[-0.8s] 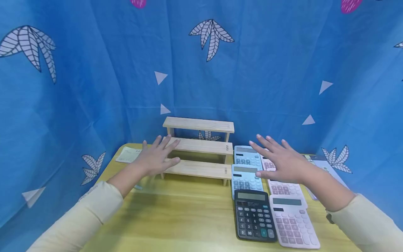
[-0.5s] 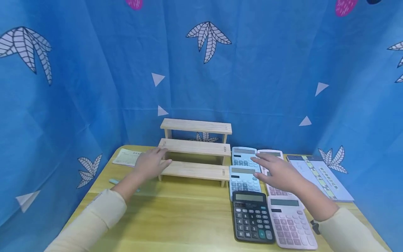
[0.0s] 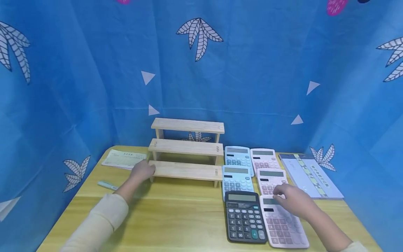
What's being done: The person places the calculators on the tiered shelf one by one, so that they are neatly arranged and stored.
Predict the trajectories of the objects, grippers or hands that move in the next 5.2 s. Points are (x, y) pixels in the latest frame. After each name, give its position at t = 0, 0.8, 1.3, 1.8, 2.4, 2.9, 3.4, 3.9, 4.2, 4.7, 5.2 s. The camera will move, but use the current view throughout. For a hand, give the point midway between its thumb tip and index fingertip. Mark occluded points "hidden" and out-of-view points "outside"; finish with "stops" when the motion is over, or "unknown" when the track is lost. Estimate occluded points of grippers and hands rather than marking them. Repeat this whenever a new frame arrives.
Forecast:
pink calculator: (283, 222) (283, 222) (284, 220) (286, 215) (282, 186) (252, 164) (216, 143) (185, 125) (179, 123) (177, 120) (174, 119)
right hand: (274, 195) (298, 224) (304, 237) (309, 230) (300, 205) (269, 180) (232, 156) (199, 138) (191, 135) (188, 133) (191, 132)

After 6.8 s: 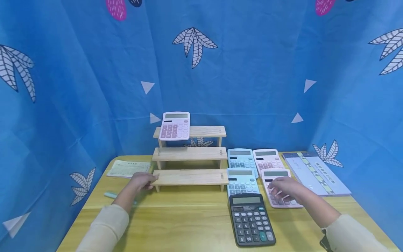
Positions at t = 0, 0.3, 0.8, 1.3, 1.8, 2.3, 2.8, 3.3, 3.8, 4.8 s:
black calculator: (251, 219) (251, 219) (251, 219) (251, 221) (251, 217) (246, 214) (245, 180) (234, 149) (219, 134) (206, 127)
right hand: (271, 186) (276, 206) (274, 223) (273, 237) (272, 230) (269, 220) (268, 192) (254, 164) (236, 145) (222, 140)

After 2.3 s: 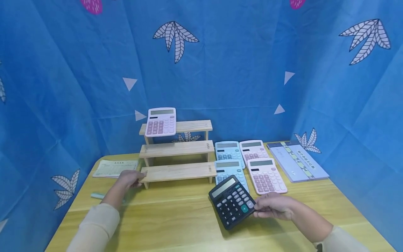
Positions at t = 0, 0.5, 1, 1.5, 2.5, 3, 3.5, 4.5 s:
black calculator: (233, 202) (231, 170) (220, 141) (205, 128) (193, 123) (191, 121) stops
right hand: (255, 207) (253, 180) (240, 155) (222, 138) (209, 135) (205, 132) (205, 131) (244, 140)

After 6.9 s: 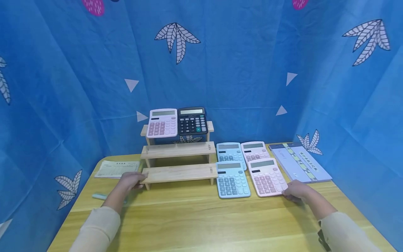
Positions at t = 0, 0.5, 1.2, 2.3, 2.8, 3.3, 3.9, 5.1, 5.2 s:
pink calculator: (268, 176) (267, 176) (266, 167) (206, 157) (183, 150) (169, 149) (167, 149) (163, 147) (163, 147)
right hand: (285, 194) (284, 187) (284, 178) (226, 166) (199, 159) (182, 158) (178, 161) (178, 166) (182, 169)

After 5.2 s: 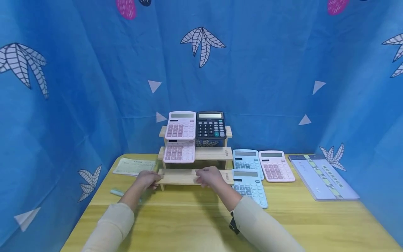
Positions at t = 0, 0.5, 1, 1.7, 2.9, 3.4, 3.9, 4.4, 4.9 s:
light blue calculator: (249, 188) (249, 188) (249, 188) (249, 188) (248, 187) (251, 187) (254, 170) (233, 163) (213, 155)
right hand: (198, 172) (228, 171) (259, 187) (268, 198) (266, 196) (268, 195) (271, 184) (252, 176) (230, 167)

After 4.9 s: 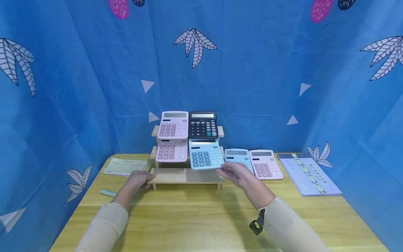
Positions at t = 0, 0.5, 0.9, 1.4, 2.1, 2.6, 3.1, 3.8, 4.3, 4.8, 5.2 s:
right hand: (222, 166) (215, 162) (216, 161) (216, 161) (238, 160) (252, 164) (273, 168) (282, 178) (281, 179) unknown

